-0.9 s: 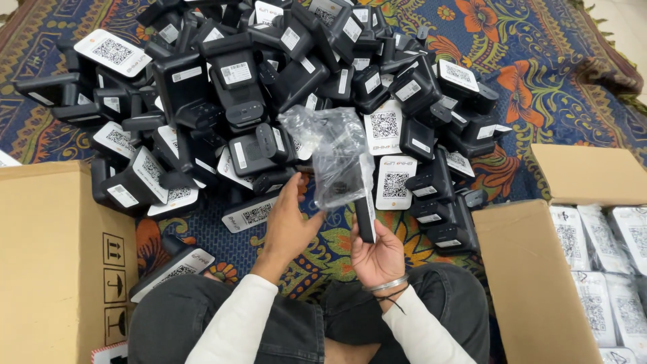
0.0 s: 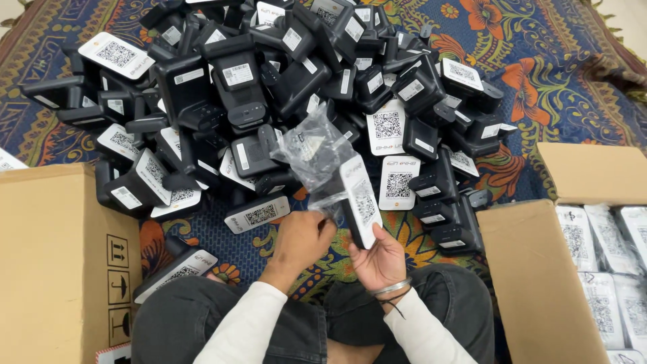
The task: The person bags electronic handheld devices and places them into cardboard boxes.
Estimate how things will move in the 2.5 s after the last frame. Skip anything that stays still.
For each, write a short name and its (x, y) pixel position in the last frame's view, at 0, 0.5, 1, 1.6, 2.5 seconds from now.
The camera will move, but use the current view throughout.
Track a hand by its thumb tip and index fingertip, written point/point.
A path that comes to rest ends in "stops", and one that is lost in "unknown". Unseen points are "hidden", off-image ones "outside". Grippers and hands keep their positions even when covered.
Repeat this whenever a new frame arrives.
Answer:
black QR code payment device: (358, 200) (337, 208) (324, 210) (340, 217) (317, 204)
clear plastic bag: (317, 157) (325, 180) (330, 202) (339, 217) (326, 221)
left hand: (332, 219)/(324, 225) (328, 210)/(321, 193) (364, 227)/(367, 221) (371, 262)/(377, 255) (318, 208)/(318, 204)
right hand: (378, 225)/(362, 212) (352, 230)/(351, 218) (341, 243)/(348, 227) (354, 238)/(352, 229) (356, 229)/(368, 225)

